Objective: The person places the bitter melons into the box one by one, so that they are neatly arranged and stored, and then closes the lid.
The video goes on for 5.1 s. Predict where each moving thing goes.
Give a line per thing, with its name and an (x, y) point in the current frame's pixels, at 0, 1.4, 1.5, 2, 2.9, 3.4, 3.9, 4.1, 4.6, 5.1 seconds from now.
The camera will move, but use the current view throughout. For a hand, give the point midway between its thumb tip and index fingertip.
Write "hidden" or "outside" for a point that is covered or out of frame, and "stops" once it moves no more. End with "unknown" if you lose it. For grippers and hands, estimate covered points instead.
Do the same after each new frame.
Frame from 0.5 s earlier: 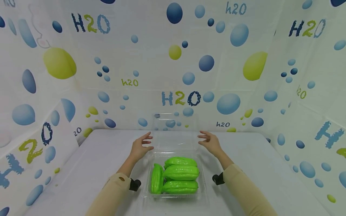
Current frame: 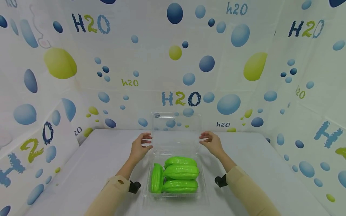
clear plastic hinged box lid: (176, 130) (176, 167) (176, 168) (176, 168) (177, 169) (177, 170) (177, 172) stops
left hand: (148, 140) (145, 159) (145, 160) (145, 161) (140, 175) (143, 188) (143, 192) stops
right hand: (196, 138) (201, 160) (201, 161) (202, 167) (206, 177) (202, 187) (202, 190) (202, 191) stops

